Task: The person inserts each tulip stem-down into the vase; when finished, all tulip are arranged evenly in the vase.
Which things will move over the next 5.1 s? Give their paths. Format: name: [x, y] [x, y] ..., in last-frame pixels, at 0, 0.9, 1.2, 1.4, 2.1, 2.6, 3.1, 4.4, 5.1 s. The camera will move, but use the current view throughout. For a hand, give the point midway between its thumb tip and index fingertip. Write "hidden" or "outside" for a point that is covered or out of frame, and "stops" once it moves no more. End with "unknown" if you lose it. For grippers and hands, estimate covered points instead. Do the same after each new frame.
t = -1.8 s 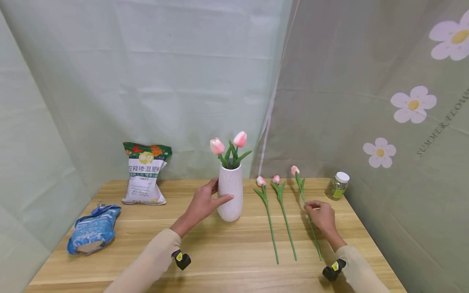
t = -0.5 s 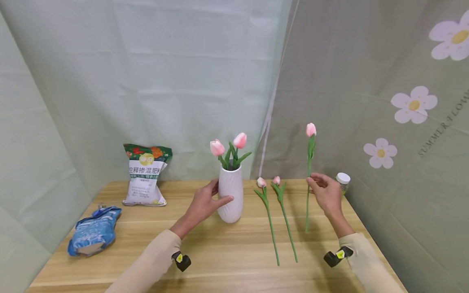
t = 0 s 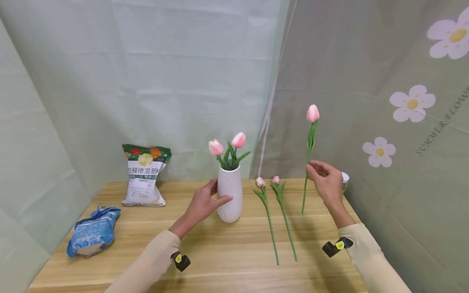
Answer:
pink tulip with green stem: [309, 160] [304, 145] [305, 139] [304, 134] [304, 122] [301, 118] [295, 117] [266, 142] [253, 149]
right hand: [300, 165] [295, 152] [293, 146] [292, 141] [288, 130] [282, 126] [275, 127] [248, 150] [237, 160]

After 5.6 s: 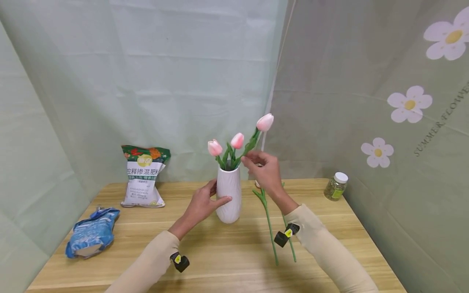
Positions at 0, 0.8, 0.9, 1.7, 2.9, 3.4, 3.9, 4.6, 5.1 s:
pink tulip with green stem: [248, 150] [239, 150] [238, 151] [228, 152] stops
right hand: [236, 158] [230, 162] [229, 162] [239, 169] [273, 196] [277, 204] [275, 208] stops

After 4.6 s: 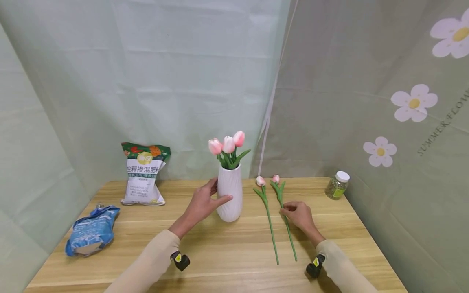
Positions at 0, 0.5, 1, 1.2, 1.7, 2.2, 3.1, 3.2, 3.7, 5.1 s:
pink tulip with green stem: [284, 210] [284, 210] [286, 209] [287, 208] [293, 202] [295, 194] [296, 174] [296, 171] [297, 160] [306, 131]
right hand: [274, 208] [275, 208] [279, 209] [279, 209] [284, 201] [286, 191] [287, 172] [287, 169] [288, 161] [292, 137]

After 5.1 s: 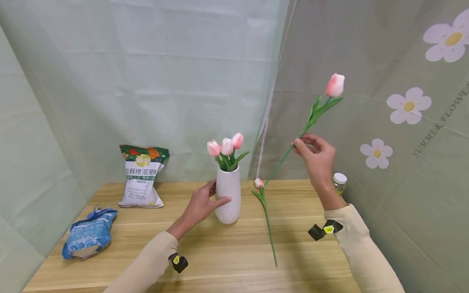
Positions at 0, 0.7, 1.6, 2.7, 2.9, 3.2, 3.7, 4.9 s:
pink tulip with green stem: [303, 133] [303, 122] [284, 128] [258, 145] [255, 146] [248, 148] [244, 149] [237, 155]
right hand: [290, 139] [287, 127] [268, 134] [244, 152] [239, 155] [234, 159] [233, 159] [239, 164]

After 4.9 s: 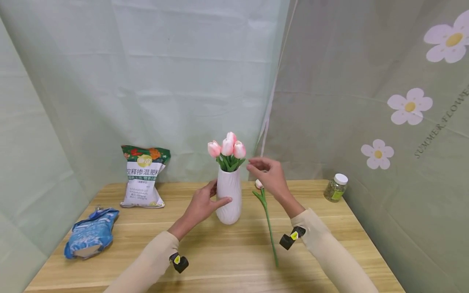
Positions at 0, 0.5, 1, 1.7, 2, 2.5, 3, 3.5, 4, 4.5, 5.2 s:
pink tulip with green stem: [267, 216] [267, 216] [267, 216] [267, 216] [267, 216] [267, 216] [267, 215] [268, 215] [270, 214] [276, 205] [278, 185]
right hand: [240, 165] [253, 176] [258, 194] [260, 211] [261, 213] [260, 215] [258, 215] [259, 216] [262, 214] [267, 203] [269, 185]

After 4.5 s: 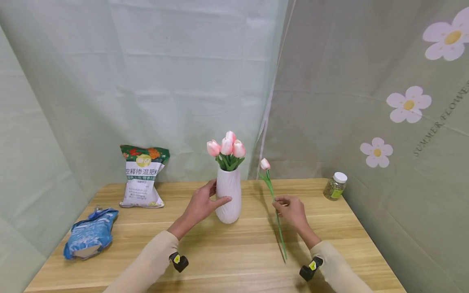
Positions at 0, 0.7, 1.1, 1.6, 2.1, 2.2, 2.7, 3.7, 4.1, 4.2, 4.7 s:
pink tulip with green stem: [276, 204] [278, 184] [280, 173] [280, 158] [283, 147] [283, 144] [285, 135] [298, 117] [296, 116] [294, 117] [288, 120]
right hand: [266, 202] [269, 184] [270, 174] [271, 162] [272, 152] [273, 150] [274, 142] [282, 125] [279, 121] [278, 121] [272, 124]

